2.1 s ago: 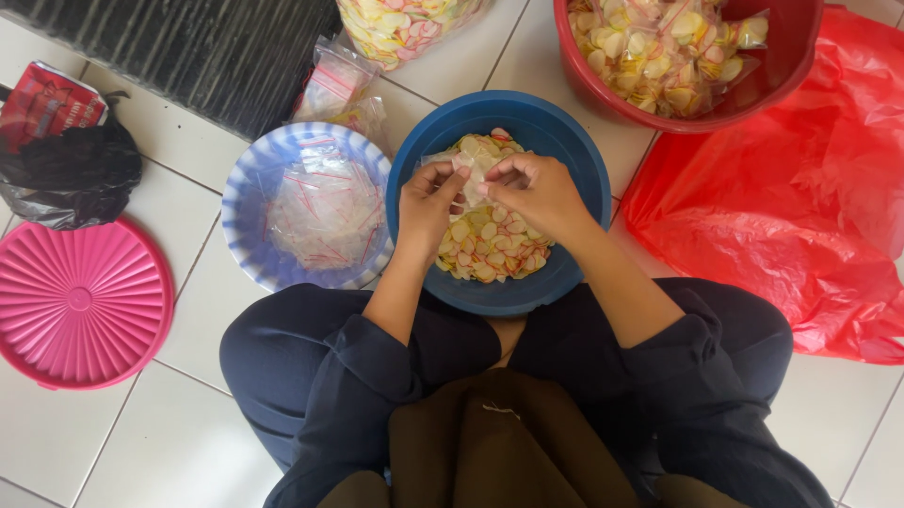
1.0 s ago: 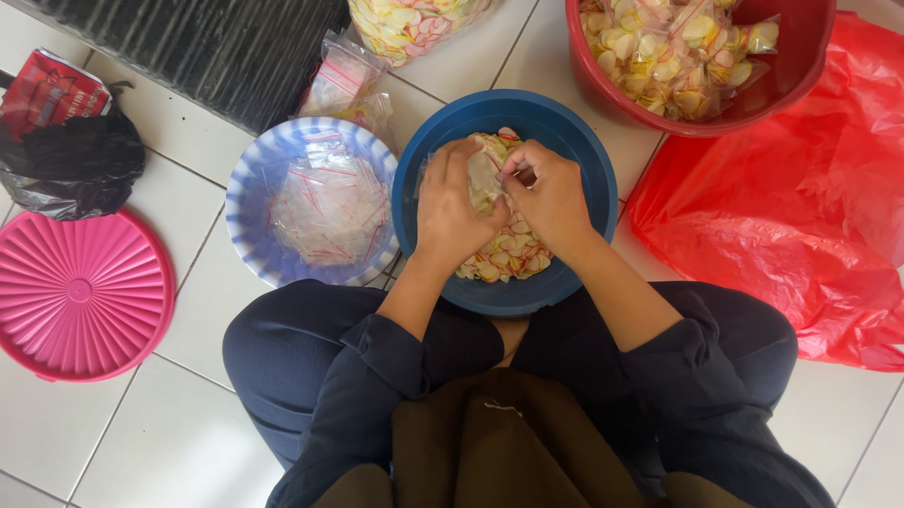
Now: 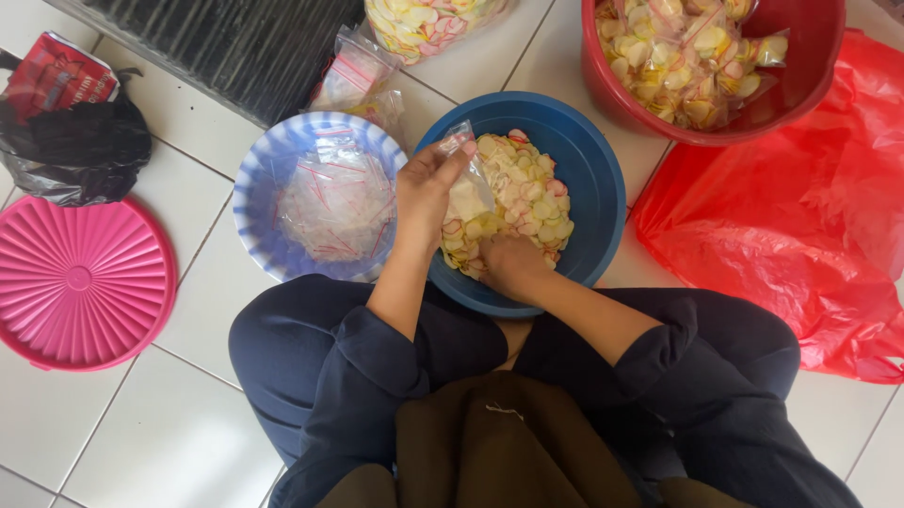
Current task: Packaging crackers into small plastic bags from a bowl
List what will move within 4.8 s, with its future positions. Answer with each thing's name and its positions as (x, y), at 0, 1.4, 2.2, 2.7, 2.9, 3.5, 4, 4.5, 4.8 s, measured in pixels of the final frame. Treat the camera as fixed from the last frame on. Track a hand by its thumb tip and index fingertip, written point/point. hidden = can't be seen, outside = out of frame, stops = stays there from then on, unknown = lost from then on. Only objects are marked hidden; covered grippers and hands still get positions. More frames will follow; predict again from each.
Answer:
small clear zip bag: (465, 175) (502, 189) (500, 187) (500, 190) (498, 189) (501, 184) (506, 182) (507, 184) (509, 190)
left hand: (472, 142)/(463, 141) (524, 216)/(513, 161) (524, 209)/(514, 155) (523, 210)/(513, 157) (520, 205)/(504, 160) (523, 199)/(504, 161) (529, 196)/(518, 155) (530, 199)/(521, 157) (531, 211)/(519, 162)
right hand: (483, 277)/(487, 254) (533, 175)/(542, 156) (541, 172)/(545, 157) (535, 178)/(539, 164) (540, 178)/(550, 172) (537, 177)/(561, 182) (536, 179)/(527, 174) (534, 170)/(525, 151) (553, 162)/(529, 149)

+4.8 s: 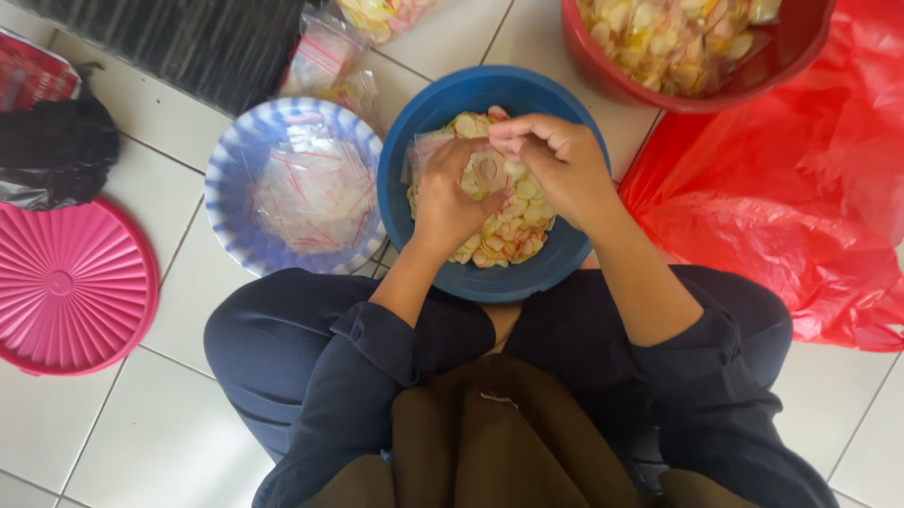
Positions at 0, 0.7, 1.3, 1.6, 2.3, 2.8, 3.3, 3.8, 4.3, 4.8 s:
small clear zip bag: (484, 174) (455, 163) (441, 152) (459, 151) (476, 169) (476, 170) (445, 140) (433, 127) (434, 129) (463, 152)
handful of round crackers: hidden hidden hidden (524, 137) (504, 148) (502, 153) hidden hidden hidden hidden
left hand: (509, 194)/(493, 144) (427, 143)/(449, 101) (467, 150)/(433, 110) (486, 164)/(455, 123) (506, 185)/(490, 134) (505, 183)/(490, 134) (480, 147)/(447, 107) (465, 136)/(421, 94) (467, 138)/(423, 96) (488, 169)/(466, 120)
right hand: (525, 143)/(499, 129) (465, 237)/(457, 228) (481, 221)/(482, 215) (521, 156)/(526, 148) (506, 169)/(513, 150) (512, 168)/(514, 148) (498, 169)/(493, 163) (443, 241)/(438, 232) (478, 238)/(481, 238) (514, 169)/(515, 160)

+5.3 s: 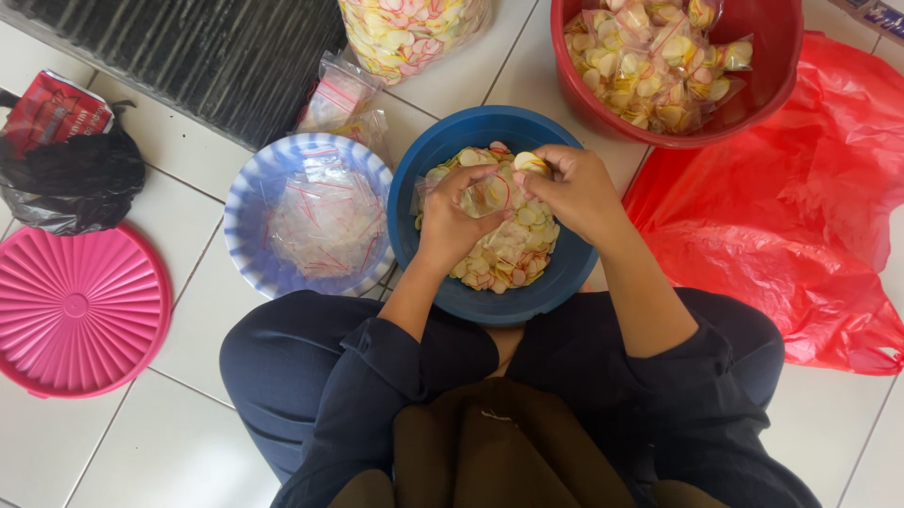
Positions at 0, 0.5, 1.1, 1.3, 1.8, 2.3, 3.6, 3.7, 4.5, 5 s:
small clear zip bag: (486, 195) (487, 196) (487, 201) (488, 202) (459, 194) (460, 193) (487, 226) (488, 226) (486, 233) (491, 212)
handful of round crackers: (530, 165) (524, 176) (518, 184) (502, 193) hidden hidden hidden hidden hidden hidden
left hand: (512, 215)/(498, 168) (510, 216)/(497, 169) (511, 217)/(503, 172) (512, 215)/(502, 173) (483, 196)/(467, 167) (435, 161)/(486, 164) (489, 196)/(514, 199) (490, 199)/(516, 199) (479, 211)/(513, 209) (447, 164)/(473, 147)
right hand: (524, 181)/(518, 172) (521, 190)/(518, 170) (522, 193)/(510, 171) (522, 188)/(508, 171) (533, 217)/(538, 207) (494, 257)/(500, 246) (521, 198)/(513, 176) (523, 201)/(513, 180) (503, 236)/(507, 220) (517, 202)/(525, 197)

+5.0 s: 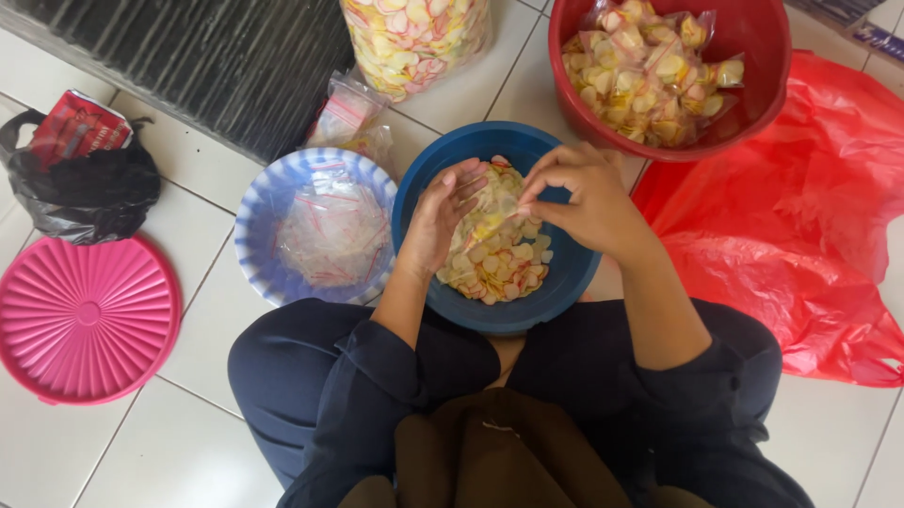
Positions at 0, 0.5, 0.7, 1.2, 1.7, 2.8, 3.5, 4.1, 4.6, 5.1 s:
small clear zip bag: (493, 220) (509, 210) (492, 211) (471, 193) (470, 192) (487, 208) (487, 209) (487, 211) (477, 202) (497, 212)
left hand: (451, 174)/(476, 159) (505, 208)/(505, 203) (520, 233)/(494, 183) (494, 198)/(477, 165) (496, 198)/(479, 167) (511, 220)/(497, 184) (509, 218)/(499, 185) (509, 221)/(498, 188) (505, 211)/(476, 167) (493, 194)/(493, 188)
right hand: (518, 211)/(525, 205) (513, 199)/(513, 192) (499, 201)/(500, 193) (500, 273)/(516, 254) (505, 236)/(508, 223) (521, 196)/(526, 186) (520, 197)/(519, 189) (513, 193)/(512, 187) (499, 204)/(499, 203) (516, 199)/(513, 187)

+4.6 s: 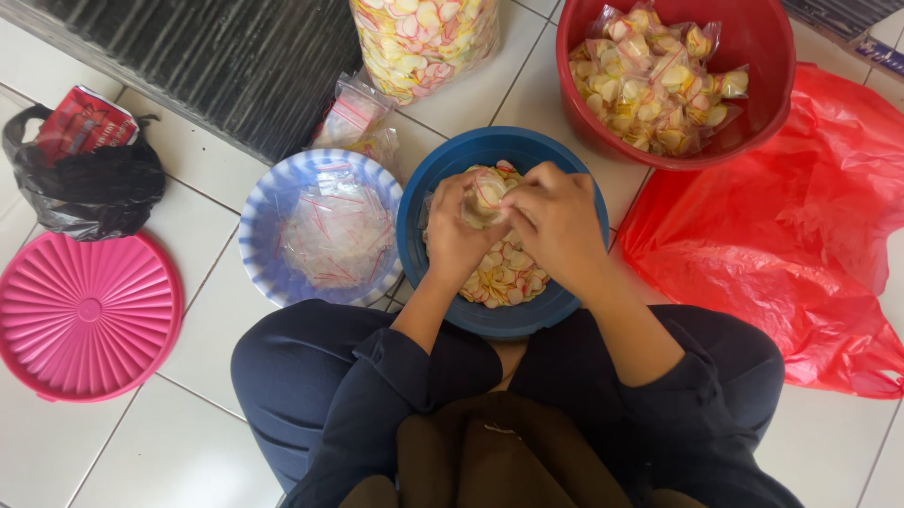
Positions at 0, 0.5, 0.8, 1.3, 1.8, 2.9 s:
small clear zip bag: (483, 206) (503, 216) (497, 212) (495, 214) (496, 214) (681, 54)
left hand: (511, 215)/(483, 171) (499, 198)/(499, 192) (489, 191)/(489, 192) (492, 196)/(492, 194) (488, 201)/(488, 201) (456, 188)/(468, 195)
right hand: (506, 208)/(505, 207) (523, 203)/(520, 192) (504, 201)/(505, 183) (498, 207)/(502, 198) (494, 216)/(496, 204) (682, 103)/(709, 86)

